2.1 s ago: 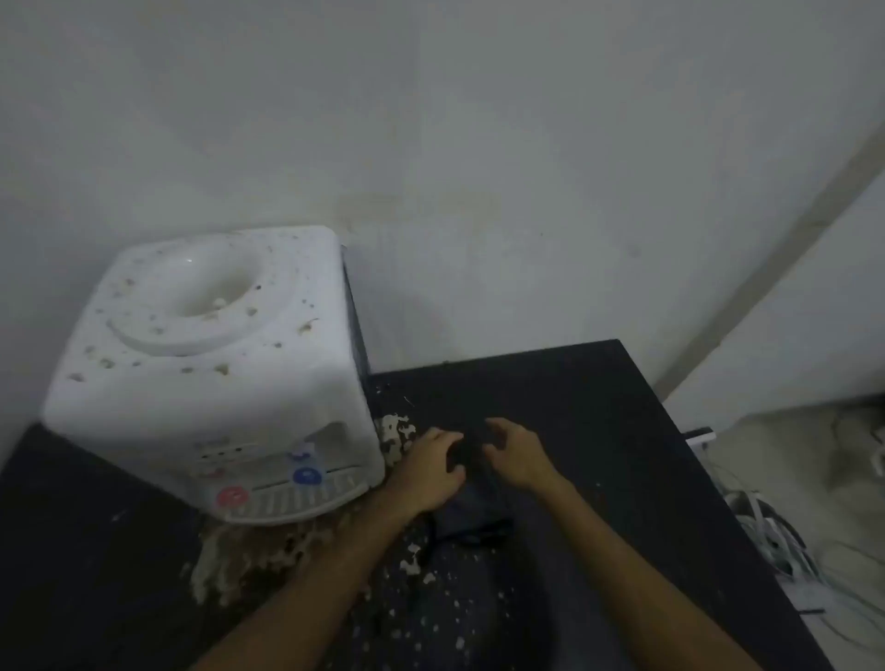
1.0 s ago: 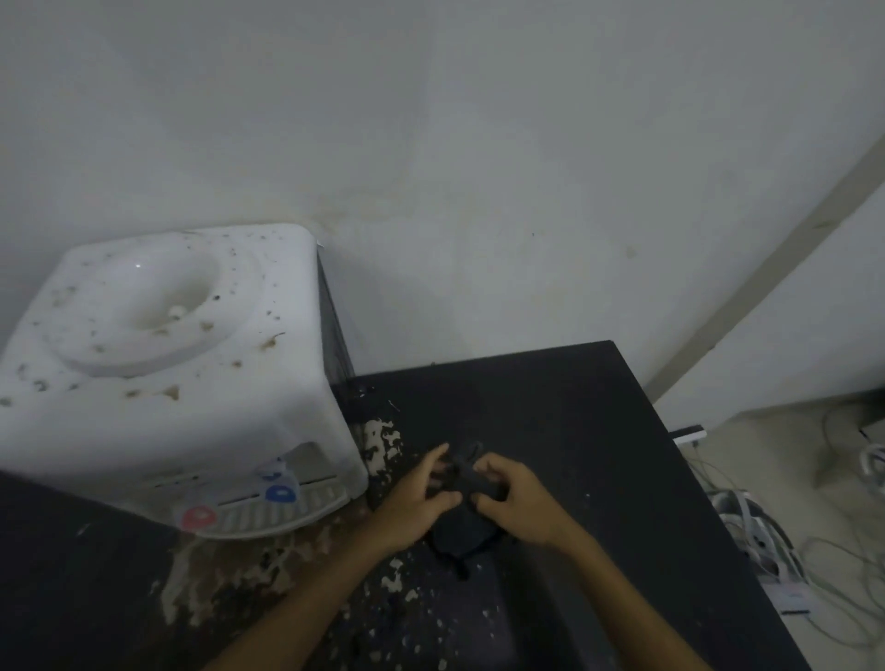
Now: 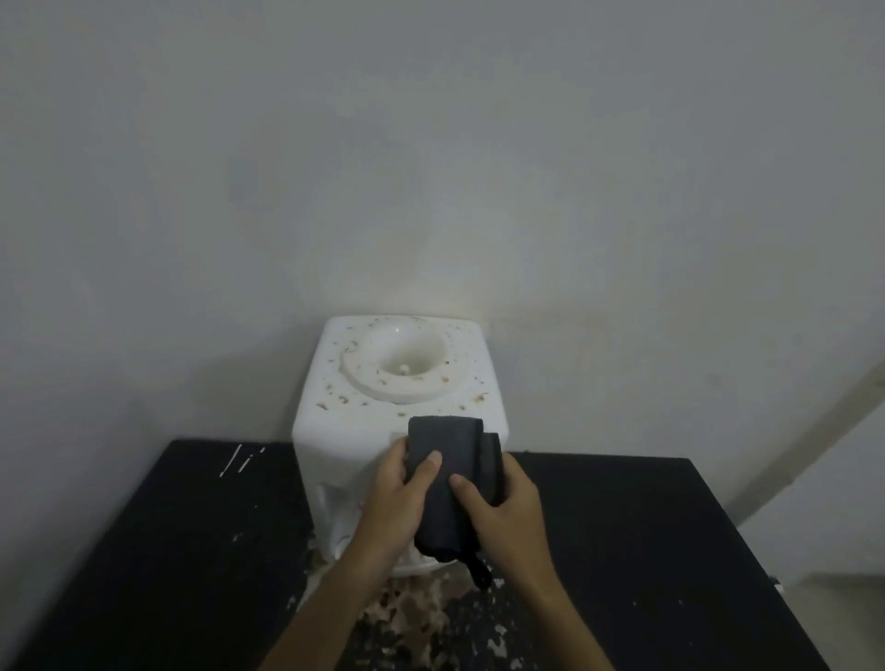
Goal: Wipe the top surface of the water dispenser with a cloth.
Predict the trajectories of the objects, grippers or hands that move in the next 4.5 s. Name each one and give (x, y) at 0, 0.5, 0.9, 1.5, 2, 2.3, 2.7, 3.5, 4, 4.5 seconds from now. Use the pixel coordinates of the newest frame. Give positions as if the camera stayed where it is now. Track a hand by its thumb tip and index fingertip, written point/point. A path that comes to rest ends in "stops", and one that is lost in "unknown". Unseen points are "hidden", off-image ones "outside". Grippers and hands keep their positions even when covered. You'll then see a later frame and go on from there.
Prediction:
dark gray cleaning cloth: (451, 477) (472, 408) (535, 340) (457, 326) (465, 327) (454, 321) (481, 367) (481, 379) (478, 379) (486, 375)
left hand: (438, 450)/(440, 433) (457, 382)/(481, 370) (463, 346)/(456, 318) (462, 365)/(436, 319) (464, 365)/(437, 318) (464, 364)/(437, 317) (464, 367)/(436, 319) (463, 368)/(436, 320) (462, 368)/(436, 319) (377, 338)/(361, 314)
right hand: (455, 473)/(460, 460) (443, 421)/(495, 379) (532, 343)/(557, 308) (471, 324)/(453, 317) (469, 328)/(465, 325) (471, 326)/(452, 324) (496, 379)/(476, 362) (478, 399)/(478, 382) (486, 397)/(480, 386) (473, 391)/(484, 362)

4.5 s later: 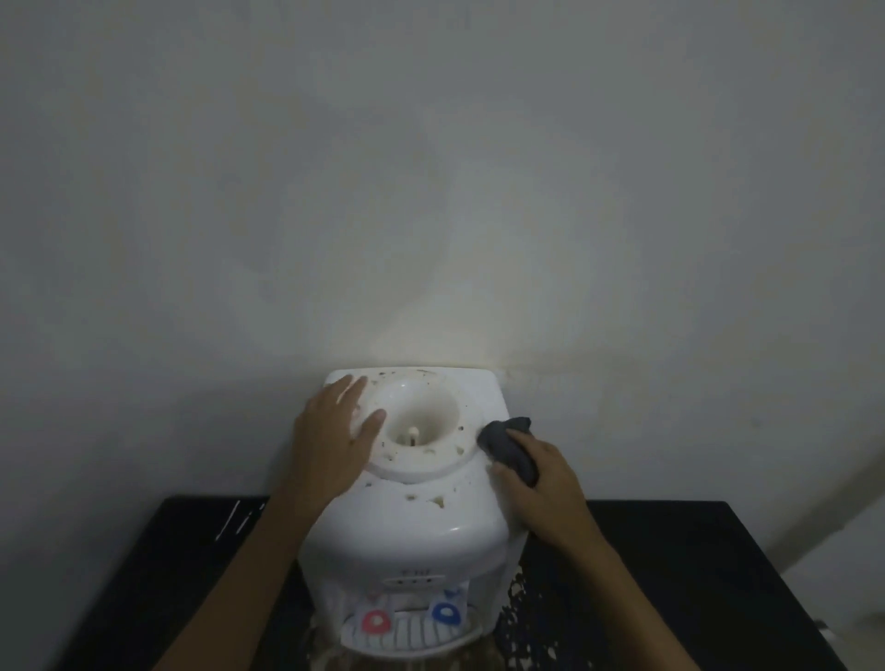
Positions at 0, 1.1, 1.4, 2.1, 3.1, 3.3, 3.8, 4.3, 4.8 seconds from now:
dark gray cleaning cloth: (506, 445) (490, 468) (417, 497) (329, 483) (366, 512) (344, 484) (305, 506) (373, 458) (395, 450)
left hand: (381, 408)/(363, 375) (325, 481)/(306, 430) (321, 484)/(304, 432) (314, 493)/(277, 433) (304, 513)/(279, 438) (305, 515)/(280, 440) (280, 493)/(273, 439) (334, 442)/(336, 418) (340, 463)/(348, 412)
right hand: (493, 465)/(503, 427) (486, 493)/(491, 477) (414, 537)/(423, 499) (337, 521)/(317, 500) (378, 538)/(360, 520) (354, 509)/(339, 485) (308, 533)/(300, 519) (379, 480)/(374, 455) (398, 473)/(394, 456)

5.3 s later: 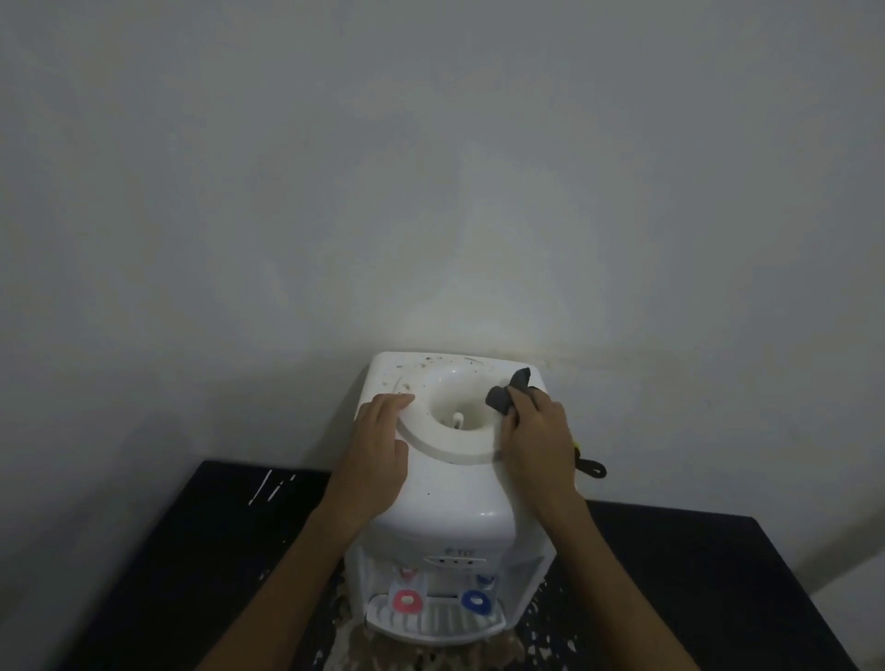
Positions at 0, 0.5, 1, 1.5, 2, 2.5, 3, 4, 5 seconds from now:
dark gray cleaning cloth: (507, 394) (413, 415) (417, 417) (408, 415) (428, 372) (491, 402) (462, 364) (427, 478) (383, 457)
left hand: (391, 436)/(408, 395) (395, 430)/(381, 374) (383, 434)/(374, 375) (395, 430)/(388, 375) (377, 437)/(389, 387) (373, 438)/(394, 398) (385, 415)/(399, 401) (370, 404)/(383, 380) (345, 381)/(383, 383)
right hand: (517, 407)/(513, 390) (423, 434)/(410, 430) (429, 434)/(415, 426) (419, 432)/(398, 423) (445, 365)/(427, 368) (517, 382)/(509, 378) (468, 379)/(458, 362) (426, 513)/(413, 487) (398, 473)/(372, 455)

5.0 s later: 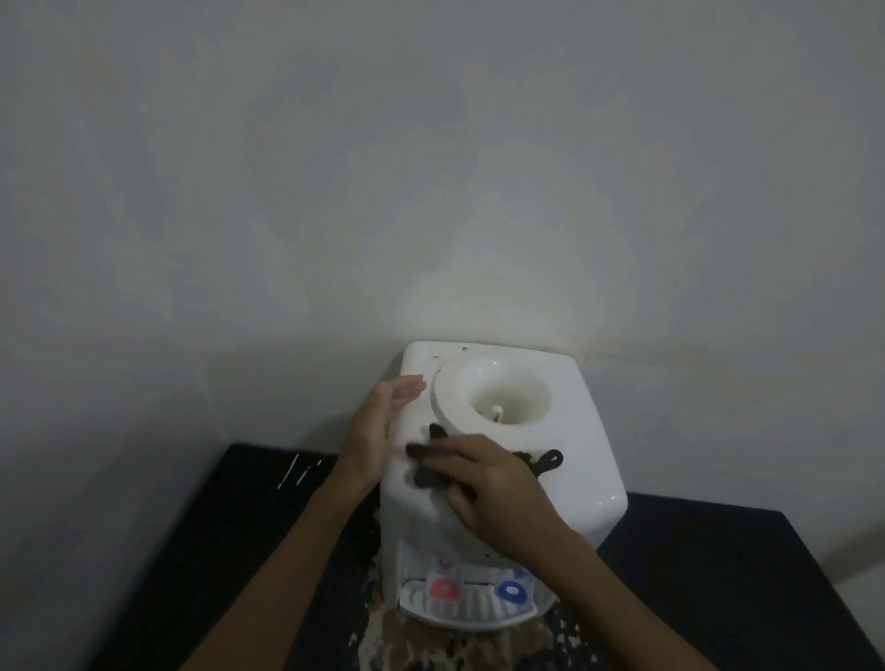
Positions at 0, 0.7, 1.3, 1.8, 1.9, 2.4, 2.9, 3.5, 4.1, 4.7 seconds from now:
dark gray cleaning cloth: (431, 461) (425, 520) (437, 418) (538, 494) (539, 473) (476, 457) (570, 418) (449, 394) (584, 408) (524, 368)
left hand: (390, 381)/(427, 382) (393, 404)/(419, 396) (415, 398)/(419, 367) (438, 409)/(442, 382) (439, 410)/(442, 384) (436, 408)/(438, 383) (438, 412)/(443, 391) (439, 411)/(426, 371) (446, 416)/(452, 407) (444, 419)/(450, 402)
right hand: (447, 478)/(419, 459) (447, 538)/(441, 551) (435, 439)/(424, 441) (559, 491)/(539, 501) (563, 472)/(539, 476) (487, 468)/(470, 472) (579, 437)/(560, 424) (451, 397)/(433, 395) (508, 396)/(522, 379) (536, 381)/(528, 351)

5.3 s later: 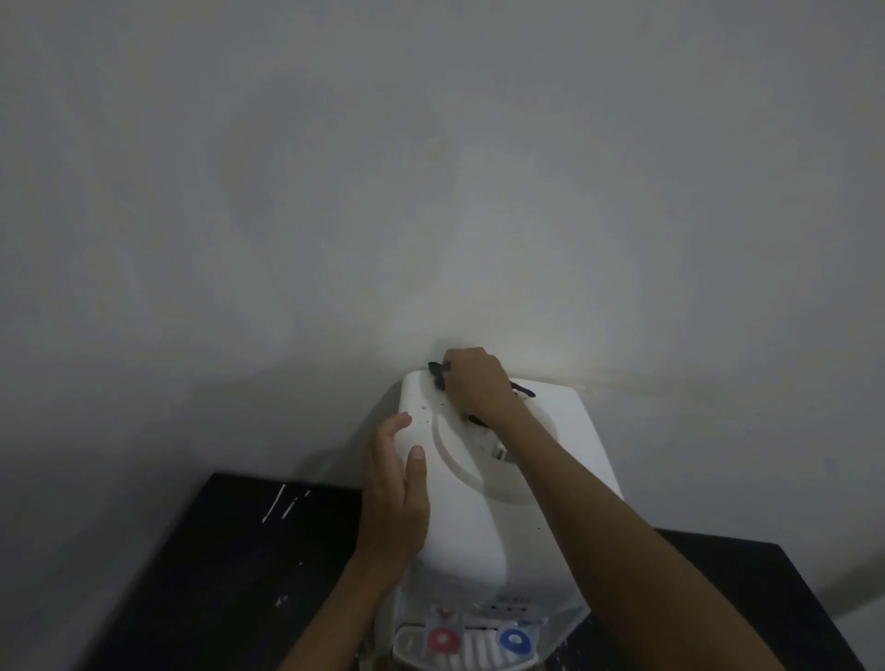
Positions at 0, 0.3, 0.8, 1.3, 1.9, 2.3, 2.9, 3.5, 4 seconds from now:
dark gray cleaning cloth: (441, 376) (418, 410) (432, 436) (407, 429) (409, 494) (424, 551) (445, 478) (505, 511) (495, 566)
left hand: (422, 447)/(411, 416) (408, 447)/(388, 406) (379, 447)/(384, 417) (412, 515)/(376, 444) (369, 456)/(408, 443) (381, 449)/(407, 445) (405, 471)/(406, 441) (399, 478)/(406, 444) (396, 475)/(404, 442)
right hand: (454, 369)/(451, 371) (421, 409)/(411, 405) (439, 437)/(422, 427) (419, 424)/(396, 414) (418, 496)/(400, 483) (434, 561)/(412, 539) (460, 493)/(447, 464) (516, 521)/(507, 497) (516, 573)/(503, 548)

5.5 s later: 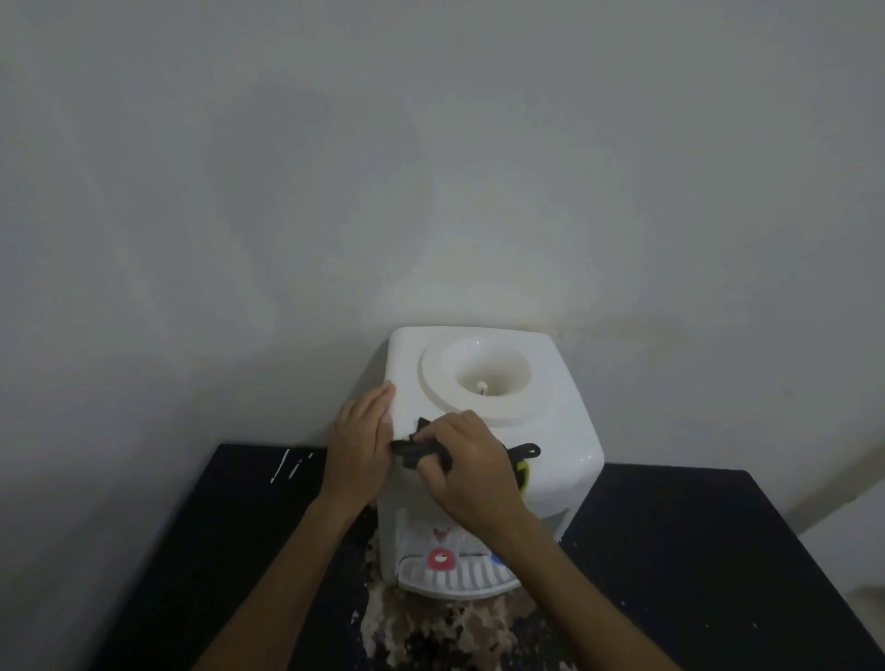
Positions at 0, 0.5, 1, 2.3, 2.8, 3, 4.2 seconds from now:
dark gray cleaning cloth: (422, 450) (449, 481) (471, 428) (469, 383) (451, 328) (504, 361) (460, 425)
left hand: (384, 410)/(391, 388) (382, 412)/(390, 388) (385, 411)/(392, 388) (405, 398)/(411, 371) (444, 382)/(438, 357) (445, 383)/(437, 363) (409, 368)/(432, 351)
right hand: (430, 448)/(425, 443) (463, 487)/(452, 480) (476, 436)/(471, 433) (475, 384)/(458, 364) (466, 323)/(453, 324) (486, 314)/(488, 326) (448, 456)/(448, 438)

